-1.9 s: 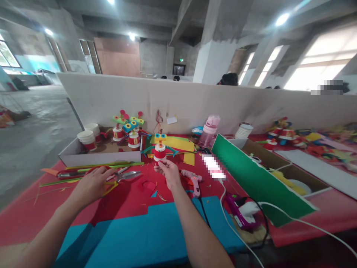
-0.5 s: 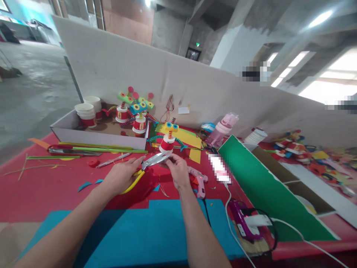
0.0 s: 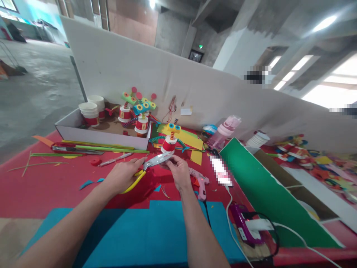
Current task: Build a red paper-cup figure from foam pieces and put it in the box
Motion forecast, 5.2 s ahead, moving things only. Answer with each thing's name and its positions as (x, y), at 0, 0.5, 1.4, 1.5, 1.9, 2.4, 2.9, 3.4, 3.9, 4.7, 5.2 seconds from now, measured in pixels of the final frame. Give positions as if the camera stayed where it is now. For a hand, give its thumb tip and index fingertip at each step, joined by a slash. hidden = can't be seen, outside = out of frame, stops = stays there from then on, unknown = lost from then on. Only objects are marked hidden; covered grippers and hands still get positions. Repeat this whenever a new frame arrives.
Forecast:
yellow and red handled scissors: (144, 167) (145, 167) (143, 167) (143, 167) (143, 167) (142, 167) (142, 167) (128, 160) (135, 159) (141, 167) (142, 167)
left hand: (140, 171)/(147, 158) (139, 171)/(146, 159) (136, 170)/(144, 161) (136, 170)/(144, 161) (135, 170)/(143, 161) (135, 171)/(143, 162) (135, 171)/(143, 163) (124, 164)/(127, 155) (129, 165)/(132, 158) (134, 171)/(141, 165) (133, 171)/(141, 166)
right hand: (165, 159)/(164, 157) (164, 159)/(163, 158) (165, 159)/(164, 157) (165, 159)/(164, 158) (165, 159)/(165, 158) (166, 159)/(165, 159) (166, 160)/(165, 159) (173, 156)/(173, 152) (172, 155)/(172, 153) (165, 160)/(163, 158) (164, 160)/(162, 159)

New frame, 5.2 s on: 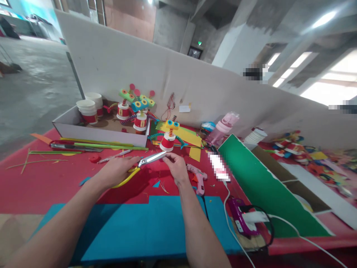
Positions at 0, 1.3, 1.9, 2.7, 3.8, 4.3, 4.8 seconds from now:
yellow and red handled scissors: (141, 164) (139, 165) (139, 164) hidden (126, 167) stops
small red foam disc: (165, 156) (165, 157) (165, 156) (172, 150) (166, 164) stops
right hand: (163, 157)/(160, 155) (163, 158)/(160, 156) (163, 158)/(161, 157) (174, 149)/(174, 151) (169, 165)/(171, 164) (178, 169)/(178, 171) (200, 185)/(202, 182)

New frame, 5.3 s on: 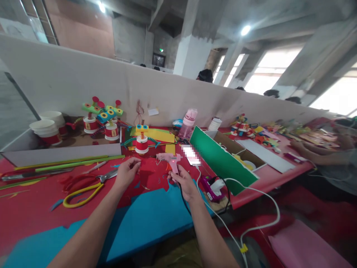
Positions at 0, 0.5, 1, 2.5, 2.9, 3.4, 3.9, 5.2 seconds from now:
pink hot glue gun: (171, 161) (167, 158) (162, 157) (160, 161) (160, 161) (161, 159) (163, 159) (160, 162)
left hand: (141, 163)/(141, 163) (139, 162)/(138, 164) (138, 160)/(135, 162) (137, 161)/(135, 163) (137, 161)/(135, 163) (136, 161)/(136, 161) stops
right hand: (171, 172)/(171, 167) (164, 163)/(163, 163) (162, 161)/(158, 163) (159, 165)/(154, 169) (158, 166)/(156, 171) (161, 163)/(158, 169) (163, 163)/(158, 168) (159, 166)/(159, 172)

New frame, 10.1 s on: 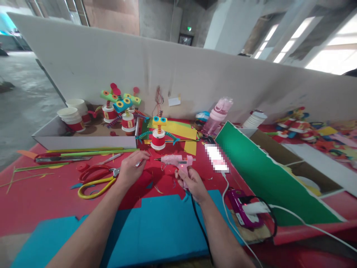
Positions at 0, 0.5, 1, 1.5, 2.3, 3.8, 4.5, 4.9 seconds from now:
pink hot glue gun: (180, 162) (198, 165) (186, 165) stops
small red foam disc: (152, 157) (144, 153) (143, 135) (152, 106) (157, 109) (160, 112) stops
left hand: (146, 158)/(149, 161) (142, 155)/(143, 154) (138, 138)/(141, 138) (149, 103)/(150, 105) (156, 106)/(158, 108) (160, 108)/(161, 109) (160, 104)/(162, 103) (141, 133)/(147, 128)
right hand: (178, 169)/(178, 175) (193, 168)/(193, 174) (192, 150)/(196, 156) (160, 111)/(160, 113) (156, 116)/(156, 112) (156, 112)/(157, 113) (156, 112)/(157, 113) (161, 112)/(160, 111)

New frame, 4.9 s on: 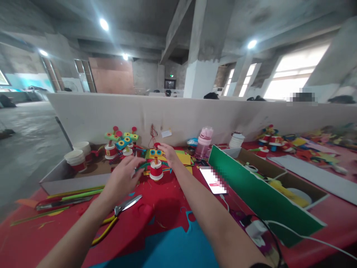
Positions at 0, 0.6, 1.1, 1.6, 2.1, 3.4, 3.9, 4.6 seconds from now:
left hand: (143, 168)/(147, 163) (153, 206)/(159, 203) (156, 209)/(162, 207) (156, 209)/(161, 210) (155, 209)/(160, 212) (156, 211)/(160, 213) (155, 211)/(157, 217) (154, 210)/(158, 216)
right hand: (157, 146)/(156, 145) (162, 140)/(159, 144) (167, 138)/(164, 141) (156, 140)/(156, 143) (154, 139)/(154, 145) unknown

